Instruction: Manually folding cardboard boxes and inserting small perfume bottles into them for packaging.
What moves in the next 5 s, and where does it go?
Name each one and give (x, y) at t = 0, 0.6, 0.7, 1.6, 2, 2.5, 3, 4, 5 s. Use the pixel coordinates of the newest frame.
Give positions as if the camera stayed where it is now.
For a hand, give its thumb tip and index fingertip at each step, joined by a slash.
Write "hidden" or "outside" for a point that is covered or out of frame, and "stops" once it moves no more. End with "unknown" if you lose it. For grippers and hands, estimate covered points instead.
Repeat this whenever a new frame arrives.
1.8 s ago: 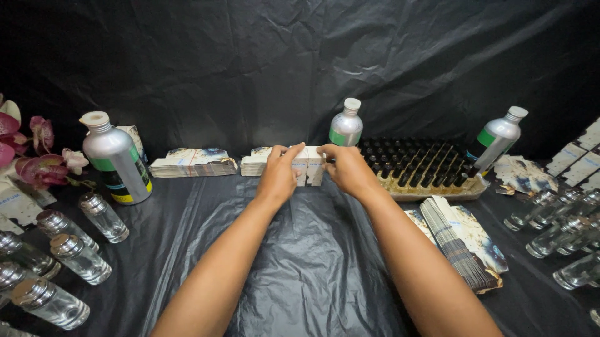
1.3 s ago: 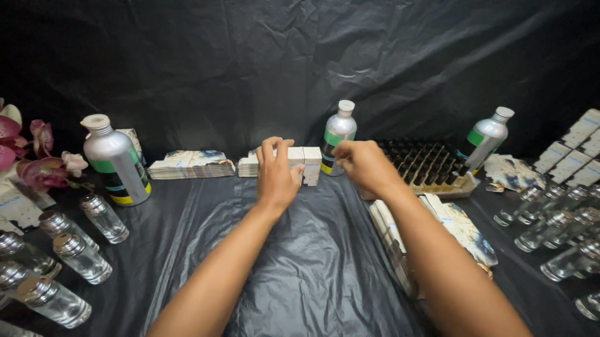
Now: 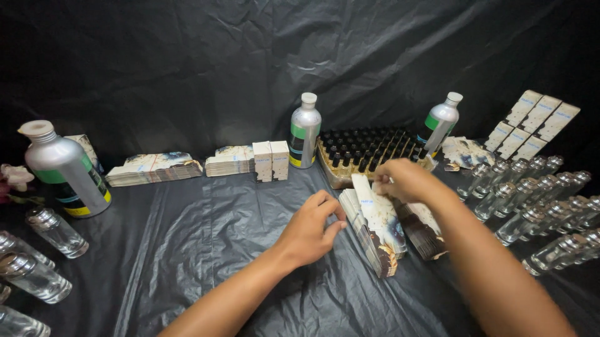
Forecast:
white and blue patterned perfume carton: (379, 215) (291, 206) (278, 207) (249, 222) (237, 225) (241, 225) (232, 223) (242, 229) (254, 255)
left hand: (345, 223)/(340, 220) (322, 208)/(282, 180) (303, 209)/(272, 179) (253, 206)/(248, 202) (245, 203)/(241, 207) (245, 203)/(242, 208) (238, 202)/(234, 206) (245, 207)/(243, 211) (269, 254)/(260, 251)
right hand: (379, 194)/(379, 187) (286, 175)/(291, 177) (268, 173)/(277, 180) (258, 193)/(261, 195) (256, 210)/(259, 212) (257, 210)/(262, 213) (253, 232)/(258, 230) (258, 207)/(263, 212) (260, 224)/(254, 197)

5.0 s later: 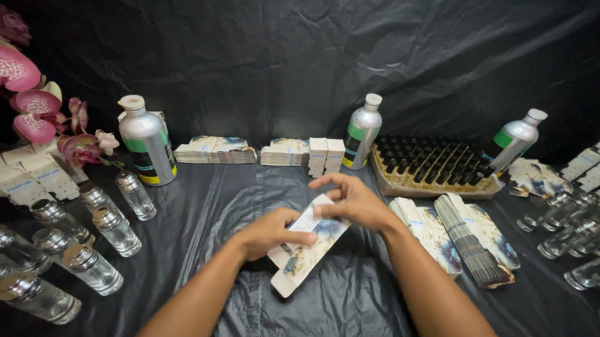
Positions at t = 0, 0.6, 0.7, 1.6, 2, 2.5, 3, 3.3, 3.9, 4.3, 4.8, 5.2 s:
white and blue patterned perfume carton: (307, 243) (299, 218) (298, 219) (296, 217) (293, 214) (293, 215) (295, 215) (293, 212) (310, 212) (325, 226) (327, 233) (327, 234)
left hand: (324, 244)/(313, 241) (309, 200)/(306, 207) (307, 203)/(304, 210) (306, 200)/(301, 206) (300, 197)/(298, 203) (300, 199)/(295, 203) (303, 199)/(297, 205) (300, 192)/(297, 202) (316, 211)/(310, 199) (333, 227)/(329, 205) (337, 232)/(337, 209) (335, 232)/(332, 211)
right hand: (315, 215)/(312, 188) (308, 191)/(313, 199) (307, 193)/(312, 200) (309, 195)/(311, 200) (308, 208)/(310, 213) (307, 225)/(312, 225) (310, 208)/(312, 210) (308, 216)/(309, 216) (318, 193)/(317, 191) (337, 162)/(328, 174) (327, 183)/(324, 184) (331, 187)/(324, 183)

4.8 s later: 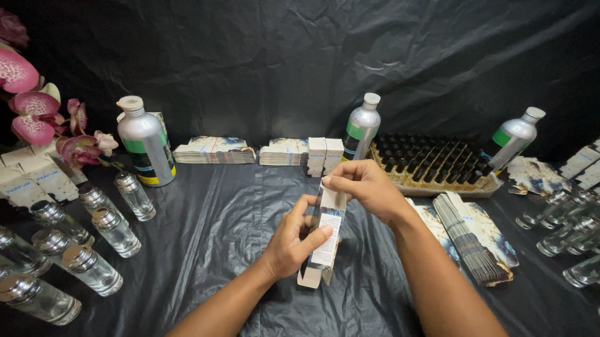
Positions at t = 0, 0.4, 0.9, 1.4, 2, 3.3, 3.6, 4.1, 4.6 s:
white and blue patterned perfume carton: (324, 233) (324, 234) (324, 235) (323, 236) (324, 237) (323, 238) (323, 238) (323, 221) (318, 218)
left hand: (334, 232)/(334, 209) (332, 232)/(329, 211) (332, 231)/(329, 214) (331, 234)/(327, 214) (329, 233)/(327, 212) (330, 235)/(327, 212) (330, 234)/(326, 213) (329, 221)/(317, 186) (319, 213)/(307, 171)
right hand: (324, 183)/(321, 184) (328, 187)/(321, 183) (336, 190)/(324, 185) (333, 190)/(324, 187) (322, 186)/(322, 189) (318, 183)/(323, 189) (330, 188)/(320, 184) (335, 157)/(335, 154) (327, 185)/(322, 180)

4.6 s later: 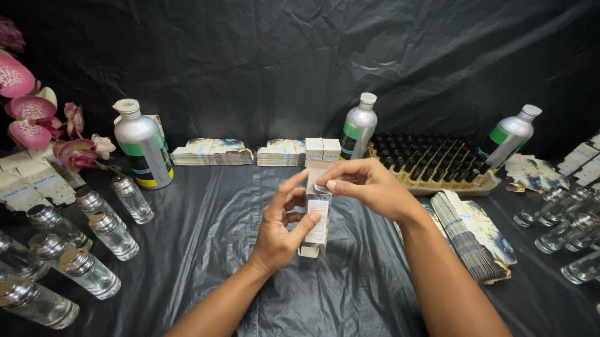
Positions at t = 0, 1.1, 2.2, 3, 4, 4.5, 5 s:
white and blue patterned perfume carton: (316, 218) (320, 234) (316, 235) (312, 218) (341, 219) (344, 213) (342, 213)
left hand: (318, 214)/(305, 172) (325, 219)/(323, 203) (321, 216)/(308, 193) (301, 194)/(288, 189) (341, 236)/(340, 208) (347, 232)/(340, 206) (348, 230)/(339, 204)
right hand: (325, 186)/(320, 181) (324, 172)/(320, 173) (313, 205)/(316, 199) (317, 224)/(314, 192) (356, 148)/(358, 139) (415, 166)/(414, 156) (416, 169)/(412, 166)

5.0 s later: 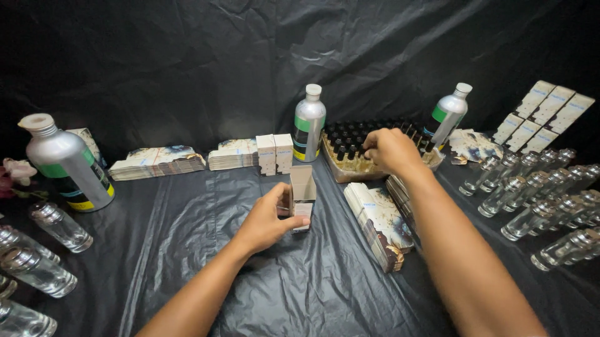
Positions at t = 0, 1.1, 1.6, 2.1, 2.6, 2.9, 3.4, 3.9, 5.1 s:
white and blue patterned perfume carton: (302, 206) (263, 216) (262, 218) (262, 219) (259, 216) (260, 215) (263, 217) stops
small black-capped perfume bottle: (368, 161) (258, 197) hidden hidden hidden hidden hidden hidden hidden
left hand: (309, 222)/(299, 197) (271, 230)/(261, 203) (267, 229)/(258, 206) (271, 229)/(256, 196) (266, 223)/(243, 195) (267, 224)/(247, 196) (270, 224)/(267, 200) stops
right hand: (369, 154)/(365, 151) (255, 198)/(253, 189) (259, 209)/(257, 201) (255, 191)/(255, 188) (270, 191)/(260, 184) (260, 198)/(260, 180) (270, 200)/(262, 165) (253, 180)/(252, 185) (261, 183)/(248, 181)

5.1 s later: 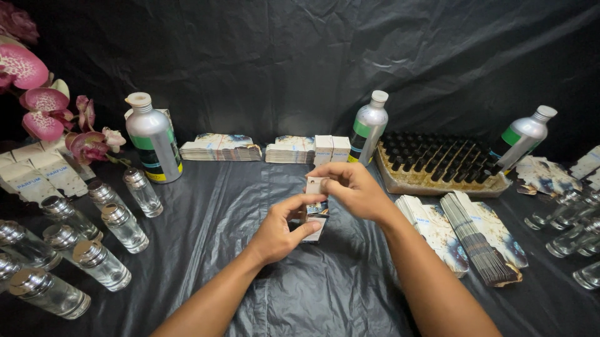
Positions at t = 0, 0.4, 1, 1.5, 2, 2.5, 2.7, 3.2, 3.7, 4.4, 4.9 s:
left hand: (321, 224)/(324, 198) (321, 225)/(323, 198) (321, 226)/(323, 198) (321, 225)/(323, 198) (321, 226)/(323, 199) (320, 224)/(322, 200) (318, 218)/(318, 199) (313, 215)/(295, 197) stops
right hand: (319, 181)/(306, 177) (317, 182)/(308, 179) (318, 182)/(308, 178) (319, 182)/(309, 176) (319, 182)/(309, 177) (320, 183)/(309, 177) (316, 194)/(309, 179) (308, 202)/(304, 187) (306, 208)/(311, 194) (303, 205)/(312, 198) (303, 203)/(311, 199)

